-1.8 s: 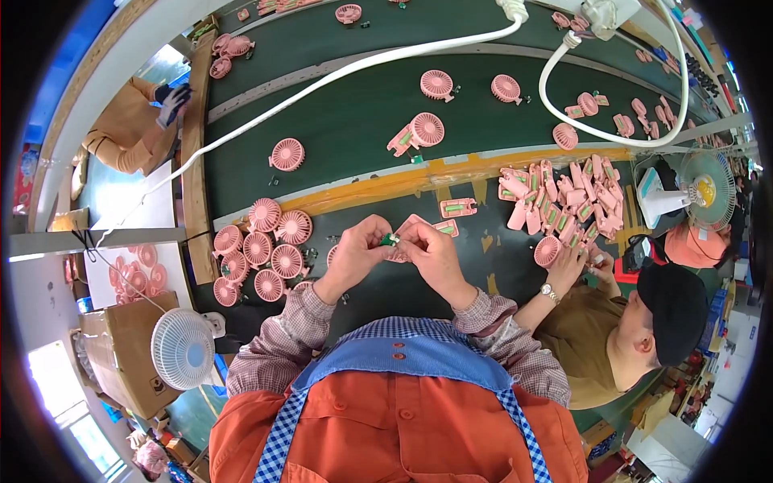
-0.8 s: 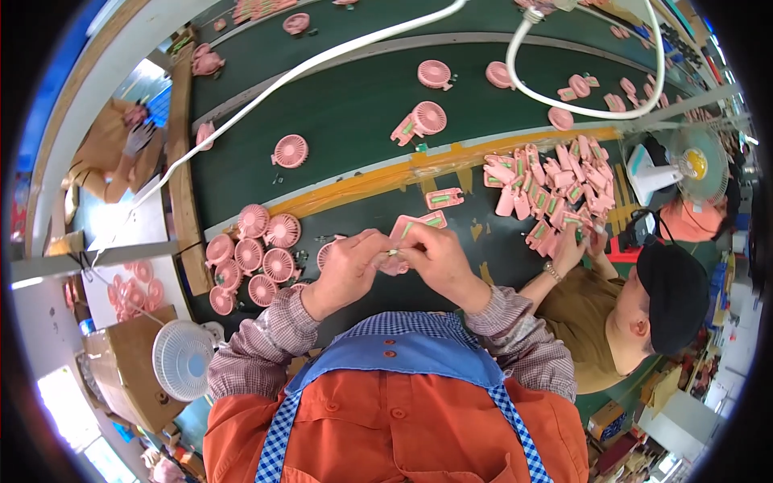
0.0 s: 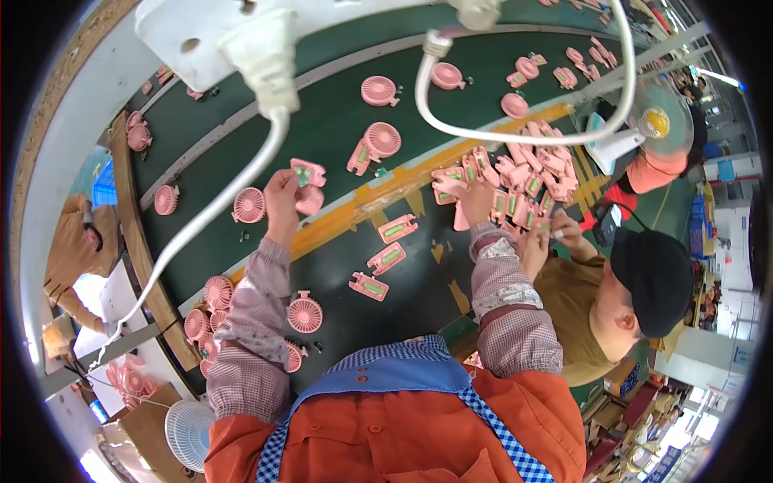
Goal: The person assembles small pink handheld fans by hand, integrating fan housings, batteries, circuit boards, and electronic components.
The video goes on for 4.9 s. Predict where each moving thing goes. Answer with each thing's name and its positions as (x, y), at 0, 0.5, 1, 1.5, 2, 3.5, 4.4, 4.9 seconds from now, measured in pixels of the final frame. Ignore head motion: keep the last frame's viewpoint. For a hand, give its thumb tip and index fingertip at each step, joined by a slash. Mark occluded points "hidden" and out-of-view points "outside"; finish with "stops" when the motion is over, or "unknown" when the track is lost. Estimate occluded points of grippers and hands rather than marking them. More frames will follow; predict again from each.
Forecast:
pink round fan head: (309, 200) (418, 113) stops
pink handle housing with battery: (308, 171) (305, 164) (458, 121) stops
pink round fan head: (249, 205) (249, 205) (249, 205) (249, 205) (314, 264) hidden (355, 294) (334, 185)
pink handle housing with battery: hidden (460, 218) (396, 264) (368, 281) (356, 285) (359, 301) (369, 294) (332, 158)
left hand: (296, 174)/(300, 174) (315, 185)/(318, 183) (271, 224)/(276, 208) (296, 212)/(291, 206) (302, 238)/(306, 242) (351, 282)/(352, 277) (353, 276)/(353, 271) (317, 166)/(322, 166)
right hand: (460, 189)/(468, 183) (461, 218)/(461, 222) (406, 262)/(398, 261) (382, 275)/(384, 274) (365, 272)/(365, 274) (365, 280)/(372, 281) (362, 271)/(369, 272) (440, 190)/(443, 179)

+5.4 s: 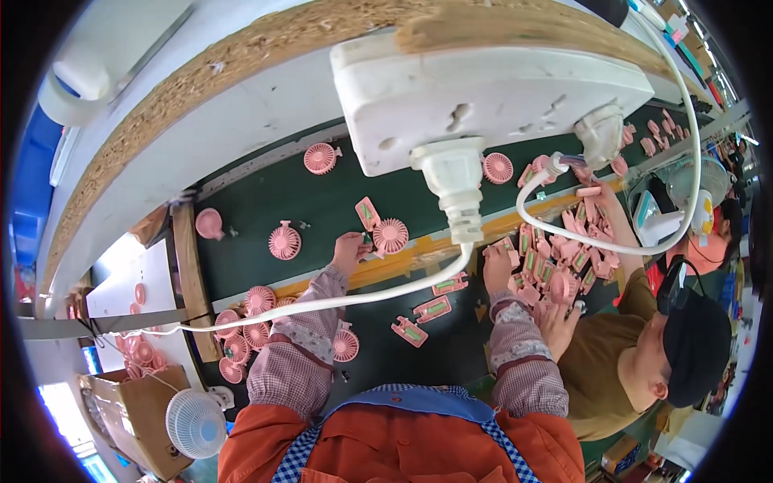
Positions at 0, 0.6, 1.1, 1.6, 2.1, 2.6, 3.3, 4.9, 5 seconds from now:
pink round fan head: (320, 158) (329, 179) (337, 198) (366, 259) (374, 356) (380, 392) (381, 430) (393, 456) (393, 455)
pink handle housing with battery: (504, 250) hidden hidden (455, 309) (428, 343) (409, 404) (397, 437) stops
plain pink handle housing: hidden hidden (487, 283) (457, 273) stops
left hand: (361, 236)/(364, 235) (355, 143)/(350, 130) (367, 190)/(370, 186) (367, 258)/(358, 243) (363, 328)/(365, 328) (375, 362)/(374, 363) (388, 395)/(388, 386) (389, 405)/(393, 404) (389, 404)/(392, 401)
right hand: (489, 253)/(488, 252) (467, 275)/(466, 274) (470, 305)/(470, 299) (460, 314)/(459, 305) (442, 328)/(435, 322) (421, 372)/(417, 372) (412, 394)/(404, 394) (409, 410)/(411, 409) (409, 409)/(411, 409)

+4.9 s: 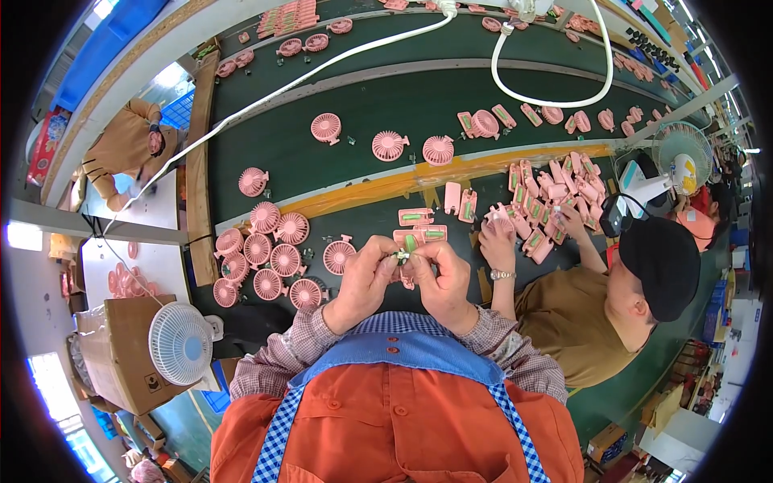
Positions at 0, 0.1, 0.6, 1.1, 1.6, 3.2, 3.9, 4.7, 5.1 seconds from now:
pink round fan head: (402, 274) (403, 273) (405, 278) (421, 254) (391, 174) (413, 143) stops
pink handle housing with battery: (408, 243) (409, 242) (409, 247) (436, 234) (405, 144) (464, 101) stops
pink round fan head: (252, 182) (252, 182) (252, 182) (252, 182) (252, 182) (252, 182) (360, 203) (384, 238) (389, 238)
pink handle housing with battery: hidden hidden hidden hidden (503, 205) (408, 241) (393, 211) (399, 219) (402, 216)
left hand: (394, 259)/(399, 255) (394, 259)/(397, 253) (397, 263)/(400, 257) (400, 242)/(401, 241) (375, 159)/(376, 161) (332, 176)/(333, 170) (361, 191)/(360, 188) (389, 221)/(394, 217) (395, 221)/(399, 212)
right hand: (414, 256)/(416, 258) (414, 255)/(416, 257) (412, 260)/(414, 263) (416, 239)/(420, 239) (500, 209)/(509, 202) (416, 249)/(410, 251) (409, 229)/(405, 231) (406, 225)/(406, 223) (408, 224)/(410, 219)

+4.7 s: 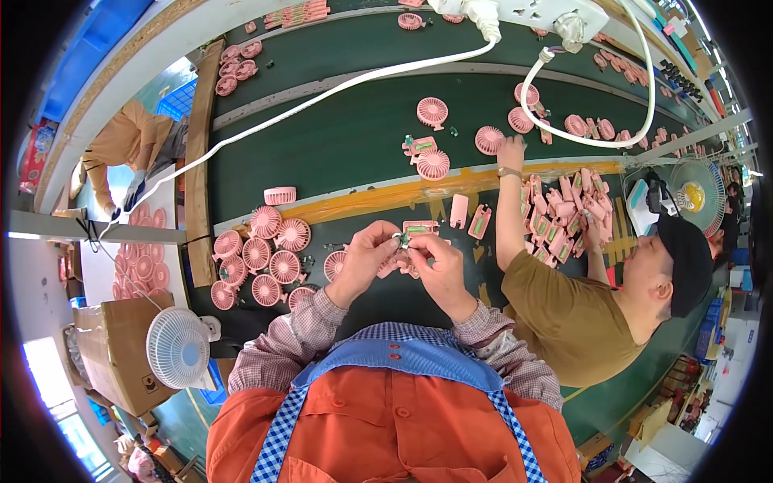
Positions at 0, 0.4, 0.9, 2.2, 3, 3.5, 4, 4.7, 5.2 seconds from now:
pink round fan head: (389, 263) (397, 266) (399, 252) (440, 242) (438, 105) (424, 123) stops
pink handle housing with battery: (409, 264) (414, 257) (411, 256) (447, 242) (431, 87) (403, 105) stops
pink round fan head: (280, 196) (280, 196) (280, 196) (280, 196) (280, 196) (280, 196) (280, 196) (366, 186) (374, 192)
pink handle housing with battery: (479, 221) (479, 221) (479, 221) (479, 221) (479, 221) (467, 228) (459, 235) (416, 239) (402, 249)
left hand: (395, 241)/(400, 237) (401, 241)/(406, 234) (398, 243)/(403, 236) (400, 248)/(401, 246) (395, 136)/(397, 134) (320, 177)/(321, 173) (333, 197)/(334, 188) (363, 204)/(365, 196) (390, 248)/(393, 236)
right hand: (412, 248)/(413, 246) (414, 247)/(417, 243) (416, 246)/(417, 244) (417, 247)/(417, 248) (489, 216)/(488, 218) (477, 221)/(476, 222) (463, 234)/(461, 234) (414, 241)/(413, 241) (397, 245)/(397, 243)

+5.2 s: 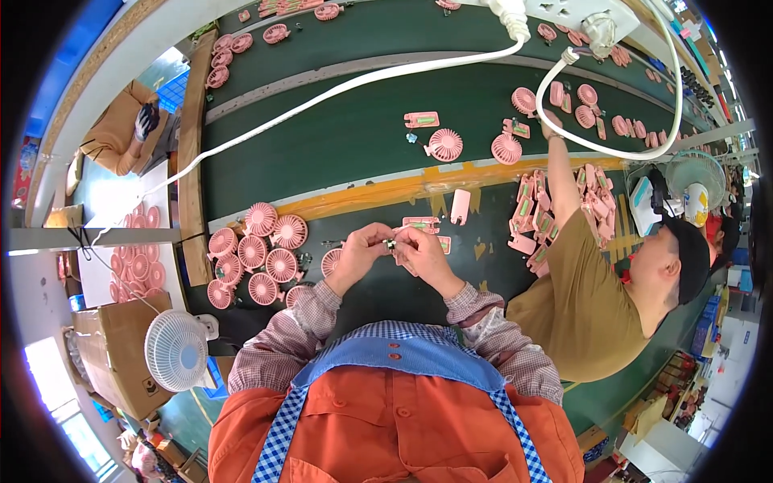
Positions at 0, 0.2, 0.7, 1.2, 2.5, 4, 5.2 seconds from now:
pink round fan head: (373, 196) (377, 200) (388, 213) (393, 204) (392, 237) (417, 206) (425, 141)
pink handle housing with battery: (402, 254) (399, 253) (398, 241) (399, 234) (406, 220) (425, 189) (397, 148)
left hand: (389, 248)/(392, 236) (390, 243)/(386, 233) (392, 228)/(389, 222) (399, 232)/(397, 220) (396, 235)/(396, 231) (391, 191)/(393, 191) (318, 235)/(320, 230)
right hand: (397, 245)/(397, 243) (399, 239)/(399, 238) (402, 228)/(402, 230) (403, 224)/(404, 227) (413, 233)/(416, 231) (464, 220)/(464, 215) (489, 229)/(489, 226)

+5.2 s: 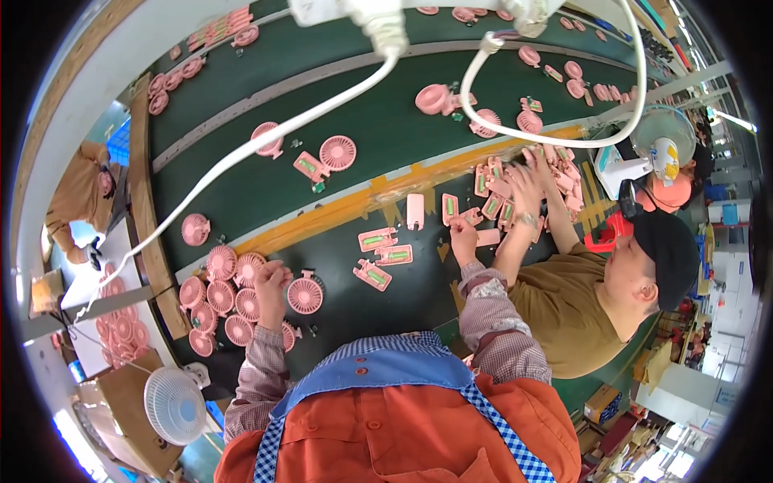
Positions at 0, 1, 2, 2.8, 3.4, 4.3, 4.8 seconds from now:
pink round fan head: (304, 295) (304, 295) (304, 295) (304, 295) (318, 292) (337, 326) (329, 298)
pink handle housing with battery: (451, 209) (423, 250) (400, 292) (378, 330) (343, 310) (350, 320) (352, 326)
left hand: (280, 268)/(281, 262) (314, 306)/(316, 300) (291, 309)/(289, 305) (292, 262)/(288, 258) (319, 297)/(318, 290) (333, 310)/(331, 304) (342, 314)/(337, 313)
right hand: (452, 226)/(452, 223) (433, 269)/(429, 262) (405, 287)/(404, 289) (381, 326)/(375, 327) (347, 301)/(345, 307) (346, 309)/(347, 315) (349, 311)/(348, 317)

